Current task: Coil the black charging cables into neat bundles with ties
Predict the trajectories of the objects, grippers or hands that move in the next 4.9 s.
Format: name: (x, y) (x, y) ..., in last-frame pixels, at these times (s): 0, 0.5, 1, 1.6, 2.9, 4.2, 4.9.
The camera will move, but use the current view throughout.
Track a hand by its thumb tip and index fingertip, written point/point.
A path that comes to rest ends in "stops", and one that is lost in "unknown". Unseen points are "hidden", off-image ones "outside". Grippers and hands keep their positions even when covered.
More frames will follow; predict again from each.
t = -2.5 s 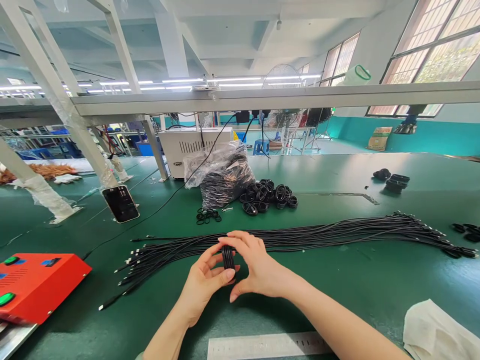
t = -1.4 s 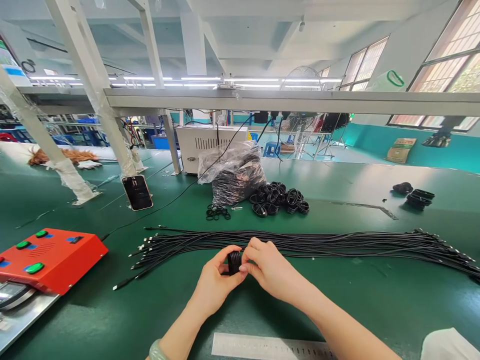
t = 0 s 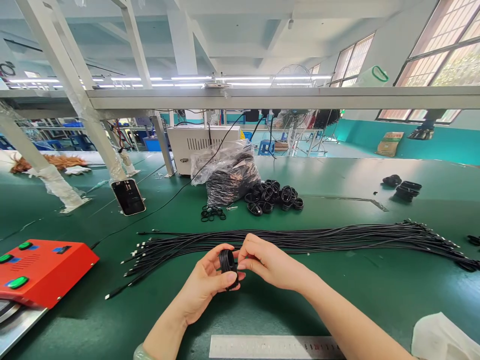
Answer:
right hand: (241, 261)/(245, 266) (241, 260)/(247, 271) (240, 248)/(242, 256) (230, 260)/(242, 266) (237, 247)/(240, 256) (231, 260)/(243, 266) (230, 257)/(242, 269)

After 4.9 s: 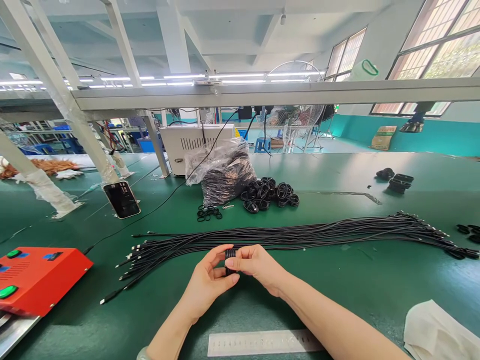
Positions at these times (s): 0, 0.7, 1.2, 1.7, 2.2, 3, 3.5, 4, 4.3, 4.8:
coiled black charging cable: (230, 261) (230, 264) (225, 258) (224, 256) (226, 260) (225, 258) (222, 266) (223, 267) (225, 261) (260, 183)
left hand: (239, 273)/(232, 244) (237, 274)/(231, 245) (218, 251)/(230, 247) (234, 263)/(223, 234) (237, 268)/(230, 242) (235, 269)/(229, 240) (224, 270)/(229, 245) (224, 269)/(233, 252) (218, 254)/(234, 248) (210, 243)/(215, 235)
right hand: (227, 256)/(239, 267) (226, 286)/(218, 251) (223, 284)/(225, 235) (235, 272)/(223, 241) (233, 266)/(232, 266) (237, 243)/(235, 253) (225, 281)/(228, 243) (223, 288)/(213, 248) (227, 283)/(220, 237) (254, 191)/(256, 182)

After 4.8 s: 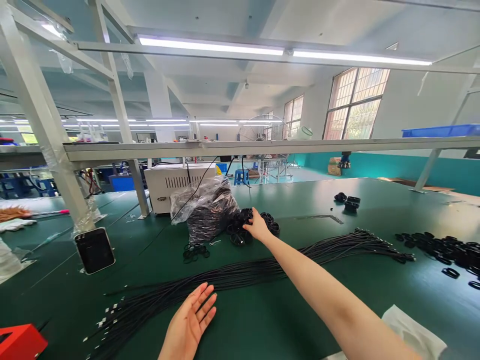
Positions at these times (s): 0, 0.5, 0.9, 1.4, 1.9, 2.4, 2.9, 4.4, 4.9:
black charging cable: hidden hidden (244, 260) (246, 259) (254, 238) (265, 224) (309, 215) (294, 265) (277, 294)
left hand: (199, 291)/(204, 280) (194, 293)/(196, 281) (192, 294)/(193, 282) (184, 285)/(175, 284) (183, 285)/(182, 278) unknown
right hand: (241, 225)/(242, 216) (245, 271)/(241, 266) (243, 258)/(239, 261) (249, 253)/(246, 257) (259, 237)/(259, 239) (275, 207)/(283, 217) (314, 194)/(313, 200) (234, 271)/(234, 277) (234, 352)/(230, 358)

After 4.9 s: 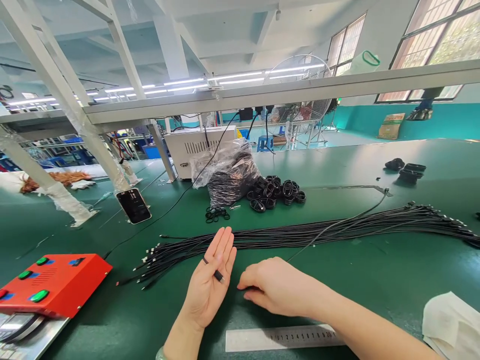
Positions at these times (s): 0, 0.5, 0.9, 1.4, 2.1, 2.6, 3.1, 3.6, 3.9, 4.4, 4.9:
black charging cable: (294, 256) (240, 279) (237, 290) (217, 272) (236, 299) (215, 271) (232, 288) (206, 275) (201, 263) (235, 294) (197, 262)
left hand: (222, 252)/(224, 228) (243, 268)/(255, 257) (250, 277)/(265, 266) (221, 253)/(228, 238) (240, 262)/(270, 279) (216, 250)/(227, 234) (239, 260)/(251, 263) (200, 243)/(221, 231) (195, 242)/(204, 228) (242, 259)/(262, 267) (189, 240)/(200, 226)
right hand: (248, 294)/(245, 297) (245, 264)/(244, 267) (239, 259)/(239, 264) (238, 292)/(246, 300) (240, 261)/(244, 259) (239, 288)/(243, 294) (238, 277)/(244, 273) (244, 261)/(235, 258) (245, 283)/(248, 286) (243, 255)/(246, 256) (249, 278)/(250, 283)

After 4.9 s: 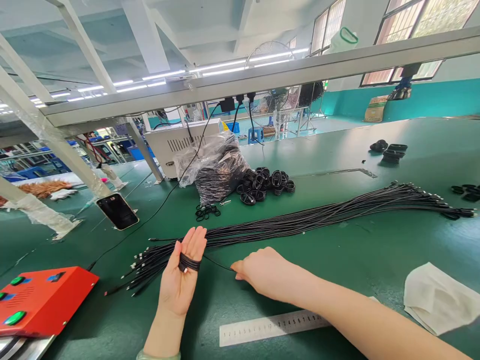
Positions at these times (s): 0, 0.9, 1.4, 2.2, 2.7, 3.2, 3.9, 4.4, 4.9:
black charging cable: (190, 263) (214, 271) (221, 270) (225, 266) (233, 251) (226, 266) (230, 270) (230, 270) (227, 274)
left hand: (179, 242)/(191, 226) (220, 249)/(228, 245) (225, 253)/(235, 240) (221, 257)/(236, 246) (222, 251)/(232, 242) (225, 248)/(228, 245) (230, 252)/(232, 248) (230, 250)/(231, 246) (229, 250)/(240, 255)
right hand: (243, 272)/(244, 276) (232, 240)/(218, 254) (211, 289)/(215, 284) (219, 282)/(233, 280) (227, 256)/(229, 253) (221, 281)/(226, 267) (229, 256)/(235, 274) (225, 260)/(238, 272) (240, 289)/(234, 278)

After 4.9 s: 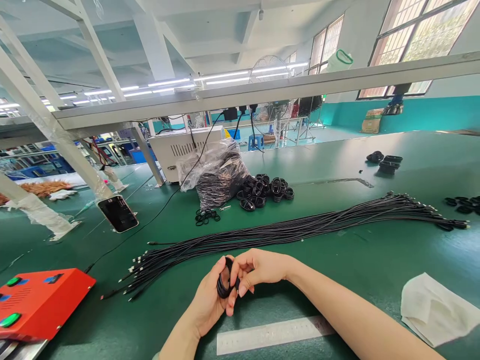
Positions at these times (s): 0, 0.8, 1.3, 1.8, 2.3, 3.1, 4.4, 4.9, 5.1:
left hand: (228, 255)/(239, 261) (230, 258)/(233, 255) (245, 283)/(242, 276) (248, 295)/(243, 284) (247, 287)/(244, 269) (244, 291)/(244, 265) (242, 285)/(243, 270) (247, 280)/(242, 273) (248, 284)/(241, 279)
right hand: (239, 296)/(233, 284) (236, 265)/(230, 258) (234, 265)/(227, 262) (231, 271)/(219, 265) (227, 266)/(220, 256) (224, 272)/(230, 271) (215, 288)/(222, 260) (227, 279)/(215, 248) (233, 272)/(217, 250)

